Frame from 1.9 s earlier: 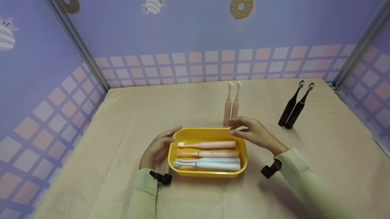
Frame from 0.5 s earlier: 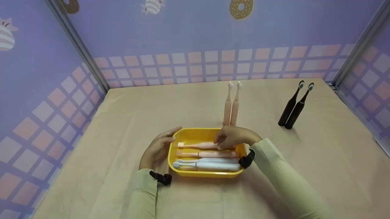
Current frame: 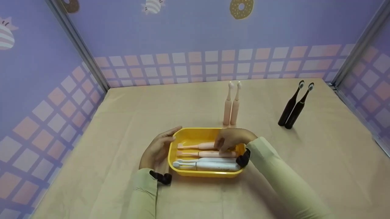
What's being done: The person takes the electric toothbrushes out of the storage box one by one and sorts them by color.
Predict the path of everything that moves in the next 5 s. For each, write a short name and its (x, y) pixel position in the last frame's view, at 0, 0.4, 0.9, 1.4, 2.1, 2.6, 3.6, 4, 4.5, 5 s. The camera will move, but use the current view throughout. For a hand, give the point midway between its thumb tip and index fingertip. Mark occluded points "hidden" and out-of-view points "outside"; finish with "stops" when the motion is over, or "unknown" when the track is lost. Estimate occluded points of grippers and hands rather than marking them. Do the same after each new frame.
pink electric toothbrush: (209, 155) (209, 155) (209, 155) (209, 154) (209, 155) (208, 154) (208, 154) (207, 150) (207, 147) (209, 142)

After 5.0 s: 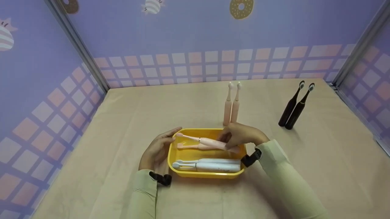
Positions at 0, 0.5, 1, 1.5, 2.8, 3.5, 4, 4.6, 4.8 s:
pink electric toothbrush: (209, 142) (211, 136) (217, 125) (222, 113) (240, 107) stops
right hand: (219, 144) (222, 138) (224, 129) (226, 121) (238, 114) stops

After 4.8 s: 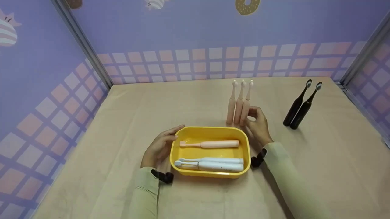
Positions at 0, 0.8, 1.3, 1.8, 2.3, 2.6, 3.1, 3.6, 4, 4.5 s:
right hand: (243, 111) (244, 112) (246, 112) (248, 111) (247, 112) (243, 111) (232, 114) (223, 119) (217, 124) (215, 131)

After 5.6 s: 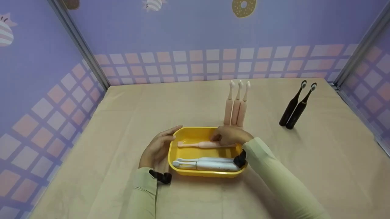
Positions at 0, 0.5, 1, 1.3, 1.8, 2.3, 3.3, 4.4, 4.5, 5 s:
pink electric toothbrush: (208, 145) (208, 145) (207, 146) (207, 147) (207, 148) (206, 149) (206, 144) (209, 139) (209, 137) (212, 126)
right hand: (215, 140) (215, 141) (215, 143) (214, 144) (215, 147) (215, 148) (214, 146) (217, 140) (217, 138) (220, 129)

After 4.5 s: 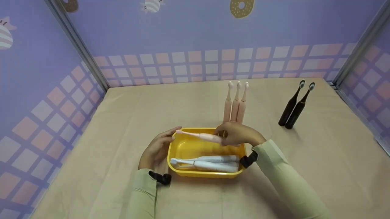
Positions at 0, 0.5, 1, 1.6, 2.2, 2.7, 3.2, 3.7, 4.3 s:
pink electric toothbrush: (208, 137) (211, 126) (219, 115) (229, 108) (242, 103) (246, 103) (248, 105) stops
right hand: (216, 139) (219, 130) (223, 120) (230, 113) (240, 108) (244, 109) stops

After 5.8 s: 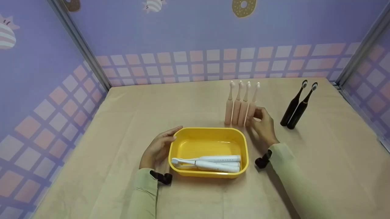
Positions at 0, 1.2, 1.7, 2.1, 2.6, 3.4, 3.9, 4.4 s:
right hand: (248, 111) (249, 112) (253, 109) (250, 108) (236, 114) (214, 141) (210, 157) (208, 163)

